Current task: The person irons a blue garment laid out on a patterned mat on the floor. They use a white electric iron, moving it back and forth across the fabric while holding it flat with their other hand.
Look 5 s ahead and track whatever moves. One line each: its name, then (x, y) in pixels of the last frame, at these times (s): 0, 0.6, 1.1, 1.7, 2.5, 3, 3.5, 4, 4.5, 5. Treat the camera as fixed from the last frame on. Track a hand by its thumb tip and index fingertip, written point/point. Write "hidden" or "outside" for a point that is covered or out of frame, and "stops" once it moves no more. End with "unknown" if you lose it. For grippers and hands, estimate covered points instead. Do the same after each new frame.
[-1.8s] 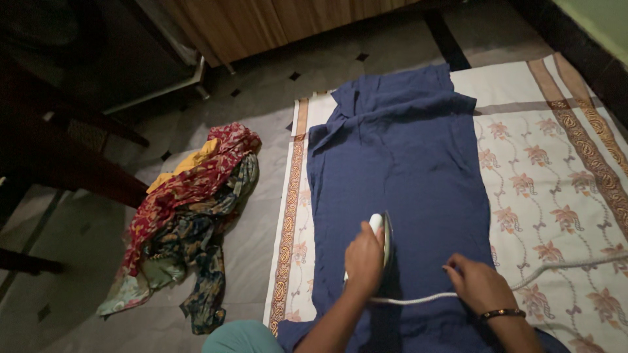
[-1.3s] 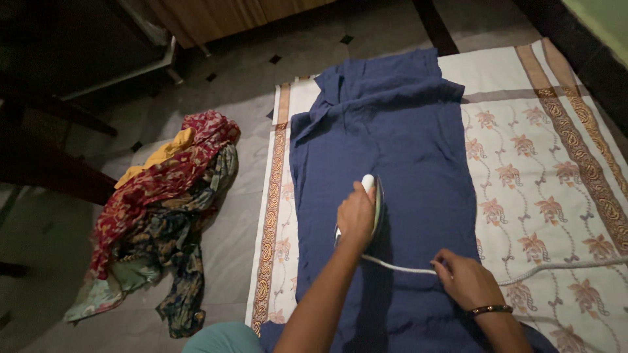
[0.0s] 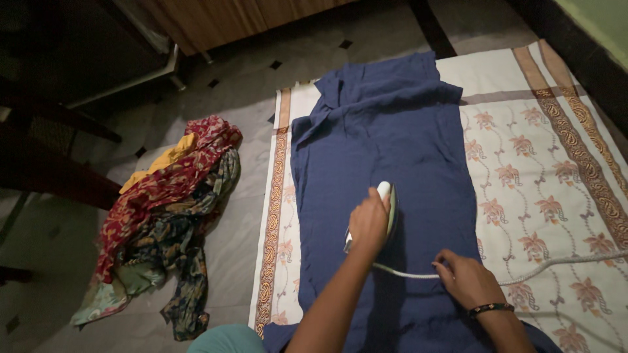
white electric iron: (377, 219) (383, 265) (396, 219) (395, 259) (411, 216) (406, 271) (413, 244) (419, 225) (410, 266) (421, 225)
left hand: (388, 195)/(375, 201) (396, 245)/(381, 248) (410, 197)/(396, 202) (409, 239)/(395, 243) (428, 194)/(412, 198) (423, 251)/(407, 254) (430, 223)/(414, 228) (436, 204)/(420, 208) (427, 248)/(411, 250) (439, 204)/(423, 207)
right hand: (436, 264)/(441, 260) (449, 275)/(457, 273) (450, 268)/(457, 269) (459, 266)/(466, 267) stops

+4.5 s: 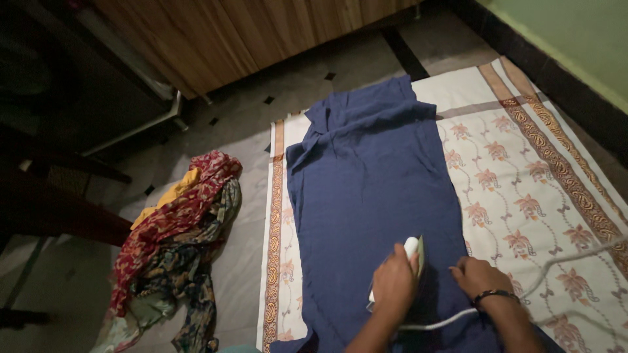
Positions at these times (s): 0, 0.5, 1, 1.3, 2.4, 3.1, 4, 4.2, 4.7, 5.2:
white electric iron: (402, 273) (409, 234) (406, 253) (407, 273) (408, 272) (412, 232) (409, 257) (411, 241) (410, 238) (404, 266)
left hand: (416, 254)/(402, 257) (422, 212)/(409, 217) (420, 233)/(406, 239) (420, 254)/(406, 258) (422, 252)/(407, 255) (425, 211)/(412, 216) (422, 235)/(409, 240) (425, 219)/(411, 225) (423, 216)/(410, 221) (418, 246)/(405, 250)

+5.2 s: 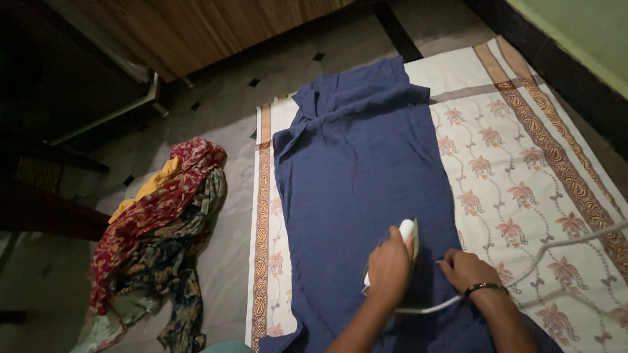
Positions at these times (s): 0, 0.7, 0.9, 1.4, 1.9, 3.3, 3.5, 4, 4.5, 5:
white electric iron: (396, 256) (396, 236) (402, 266) (384, 256) (369, 214) (381, 249) (380, 254) (352, 198) (350, 240) (317, 202)
left hand: (411, 236)/(397, 240) (406, 215)/(394, 220) (402, 240)/(397, 243) (306, 281)/(305, 281) (308, 267)/(302, 266) (308, 263)/(301, 262) (308, 264)/(302, 263) (311, 261)/(304, 260) (309, 262)/(303, 260) (306, 260)/(300, 258)
right hand: (439, 263)/(447, 263) (435, 242)/(442, 240) (415, 249)/(419, 234) (384, 249)/(400, 223) (373, 206)/(380, 185) (382, 242)/(398, 221) (382, 247)/(397, 225) (353, 190)/(363, 170) (352, 235)/(361, 213) (317, 194)/(326, 177)

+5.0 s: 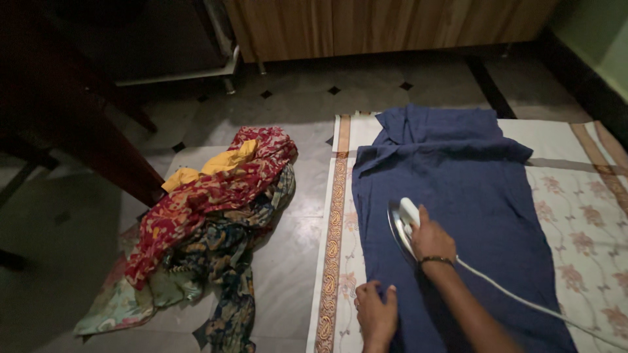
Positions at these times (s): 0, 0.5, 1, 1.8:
white electric iron: (408, 231) (406, 263) (391, 242) (396, 281)
left hand: (392, 289)/(377, 285) (388, 285)/(371, 281) (383, 280)/(368, 278) (371, 273)/(352, 274)
right hand: (413, 223)/(423, 208) (411, 257)/(421, 239) (395, 237)/(406, 218) (401, 279)/(410, 255)

